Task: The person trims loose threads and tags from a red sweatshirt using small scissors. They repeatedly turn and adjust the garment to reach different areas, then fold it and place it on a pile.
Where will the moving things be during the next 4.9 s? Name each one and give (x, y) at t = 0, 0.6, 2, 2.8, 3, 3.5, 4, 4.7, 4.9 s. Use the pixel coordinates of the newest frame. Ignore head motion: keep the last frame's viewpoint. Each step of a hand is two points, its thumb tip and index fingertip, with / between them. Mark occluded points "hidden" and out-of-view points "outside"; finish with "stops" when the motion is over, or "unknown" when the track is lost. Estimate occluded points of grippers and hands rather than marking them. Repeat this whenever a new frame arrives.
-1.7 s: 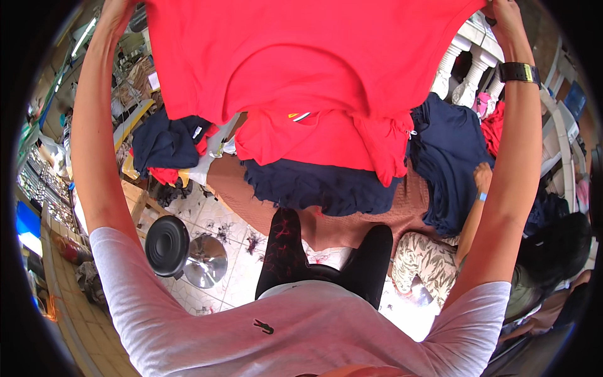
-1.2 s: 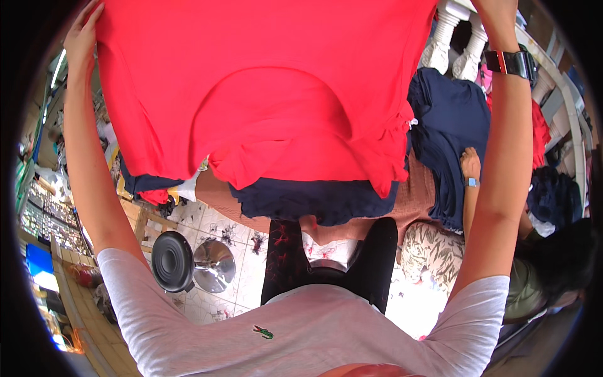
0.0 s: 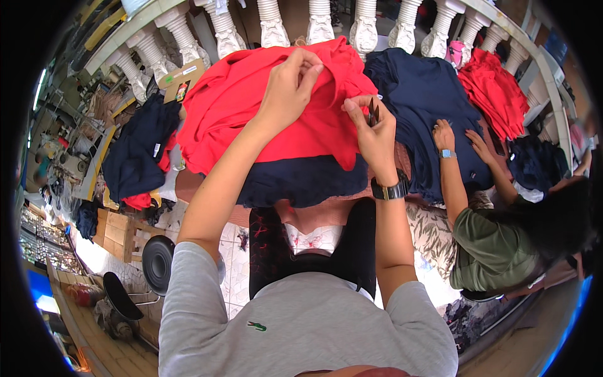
red sweatshirt: (269, 108) (266, 106) (266, 107) (259, 104) (256, 105) (276, 109) (278, 101) (276, 107) (281, 100)
small black thread scissors: (373, 113) (377, 101) (352, 102) (341, 112) (340, 111) (363, 59) (379, 26) (354, 41) (352, 23)
left hand: (318, 68)/(318, 69) (285, 66)/(289, 67) (326, 88)/(327, 88) (329, 97)/(330, 97) (327, 105)/(327, 106) (277, 52)/(274, 41) (303, 55)/(302, 50) (317, 78)/(311, 75) (281, 51)/(276, 53)
right hand: (348, 103)/(349, 105) (344, 92)/(352, 84) (341, 103)/(335, 115) (339, 90)/(334, 114) (341, 91)/(338, 120) (355, 45)/(359, 45) (364, 24)/(364, 29) (346, 43)/(350, 42) (342, 27)/(345, 29)

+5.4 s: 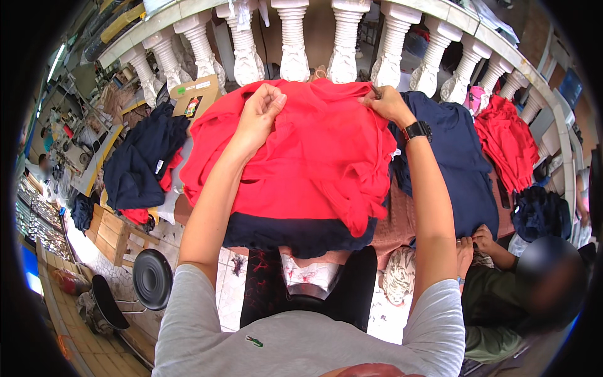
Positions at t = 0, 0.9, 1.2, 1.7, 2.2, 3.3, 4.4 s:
red sweatshirt: (292, 146) (304, 146) (303, 147) (297, 148) (296, 148) (297, 153) (270, 153)
small black thread scissors: (376, 92) (415, 59) (410, 57) (380, 82) (368, 94) (358, 82) (399, 75)
left hand: (285, 97)/(281, 102) (364, 69)/(363, 60) (355, 71)/(350, 72) (340, 63)/(341, 72) (333, 65)/(325, 58) (345, 60)/(344, 65) (199, 107)/(196, 95)
right hand: (361, 97)/(369, 100) (396, 55)/(393, 69) (388, 53)/(386, 64) (361, 81)/(368, 75) (350, 95)/(362, 88) (355, 84)/(361, 83) (385, 73)/(388, 75)

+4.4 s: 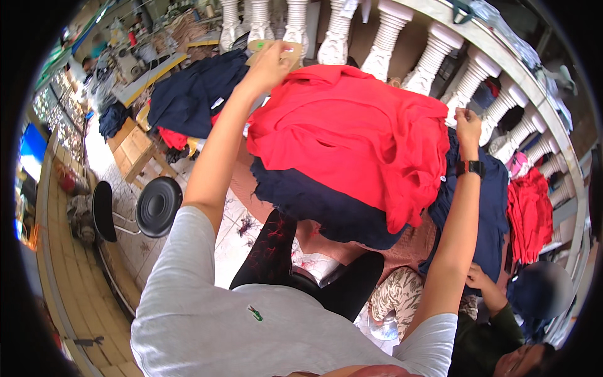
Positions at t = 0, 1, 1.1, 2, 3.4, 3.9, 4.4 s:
red sweatshirt: (339, 132) (320, 112) (319, 109) (328, 78) hidden (174, 74) (311, 61)
small black thread scissors: (465, 114) (354, 41) (348, 23) (521, 57) (274, 137) hidden hidden
left hand: (294, 64)/(294, 53) (311, 48)/(306, 37) (322, 47)/(306, 26) (396, 31)/(368, 8) unknown
right hand: (456, 108)/(456, 110) (337, 41)/(341, 36) (333, 22)/(340, 21) (500, 37)/(495, 41) (247, 143)/(267, 118) (204, 158)/(212, 145) (467, 11)/(467, 21)

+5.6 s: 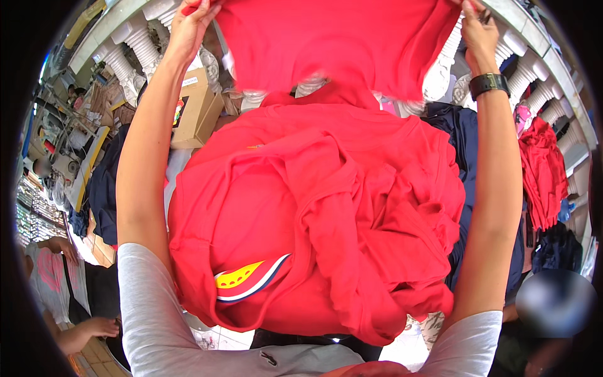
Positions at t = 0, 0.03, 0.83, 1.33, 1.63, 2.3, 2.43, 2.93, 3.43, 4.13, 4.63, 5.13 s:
red sweatshirt with logo: (306, 217) (306, 217) (310, 196) (314, 193) (304, 200) (311, 196) (320, 209) (309, 220) (299, 242) (299, 235) (324, 253) (308, 264)
small black thread scissors: (484, 16) (489, 17) (388, 268) (480, 215) (469, 274) (428, 326) (436, 327) (410, 318) (445, 335) (555, 258) (579, 192) (430, 290)
left hand: (203, 1)/outside (203, 1)/outside (296, 237)/(278, 210) (269, 277)/(246, 239) (345, 327)/(346, 322) (346, 357)/(350, 354) (327, 298)/(317, 283) (256, 278)/(262, 244) (239, 271)/(231, 234) (209, 247)/(172, 232) (213, 293)/(170, 244) (355, 266)/(353, 249)
right hand: (462, 3)/outside (468, 6)/(464, 1) (361, 268)/(395, 239) (430, 222)/(446, 204) (454, 262)/(467, 251) (418, 315)/(415, 317) (422, 318)/(423, 313) (374, 313)/(383, 305) (403, 330)/(421, 320) (526, 254)/(502, 220) (563, 174)/(557, 151) (404, 279)/(422, 265)

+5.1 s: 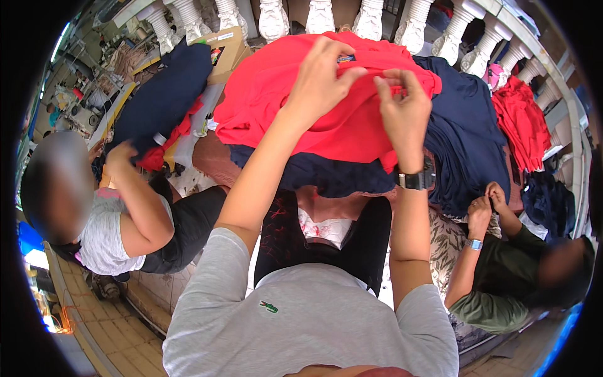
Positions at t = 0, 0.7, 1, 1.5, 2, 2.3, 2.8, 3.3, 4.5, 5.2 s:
small black thread scissors: (400, 93) (396, 98) (368, 99) (382, 104) (361, 95) (354, 105) (335, 112) (364, 115) (429, 90) (428, 98)
left hand: (352, 68)/(349, 55) (359, 71)/(358, 73) (360, 81)/(358, 84) (351, 110)/(350, 106) (326, 76)/(323, 75) (319, 77)/(318, 80) (324, 90)/(324, 96) (311, 124)/(308, 126) (236, 91)/(253, 80) (91, 179)/(73, 128)
right hand: (380, 79)/(389, 75) (383, 89)/(374, 88) (375, 86)/(356, 106) (385, 84)/(369, 107) (344, 90)/(346, 90) (340, 91)/(335, 105) (340, 95)/(325, 118) (366, 93)/(355, 116) (405, 72)/(411, 61) (396, 74)/(402, 70)

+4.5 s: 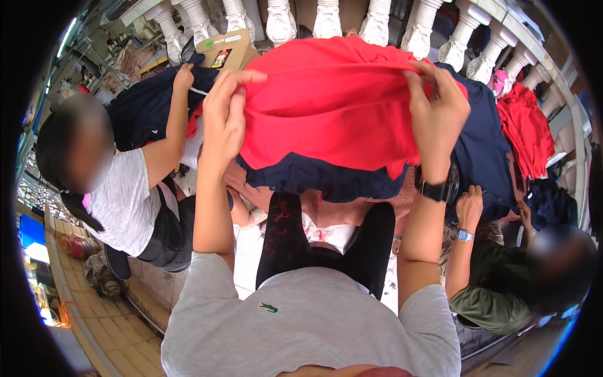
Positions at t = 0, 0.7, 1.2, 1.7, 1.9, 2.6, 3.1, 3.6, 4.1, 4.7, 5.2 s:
red sweatshirt with logo: (330, 108) (324, 97) (319, 94) (319, 94) (319, 94) (327, 95) (317, 97) (320, 101) (318, 98) (324, 101) (315, 101)
small black thread scissors: (433, 94) (433, 102) (566, 226) (567, 236) (567, 240) (415, 83) (411, 72) (419, 61) (423, 53) (450, 47) (350, 85)
left hand: (242, 94)/(259, 84) (95, 178)/(78, 126) (176, 82)/(182, 85) (152, 82)/(158, 64) (153, 95)/(161, 80) (217, 61)/(206, 50) (374, 74)/(368, 68) (352, 60)/(347, 62) (375, 82)/(375, 87) (285, 90)/(279, 75) (280, 79)/(288, 81)
right hand: (410, 76)/(416, 65) (401, 79)/(407, 74) (574, 220)/(589, 185) unknown

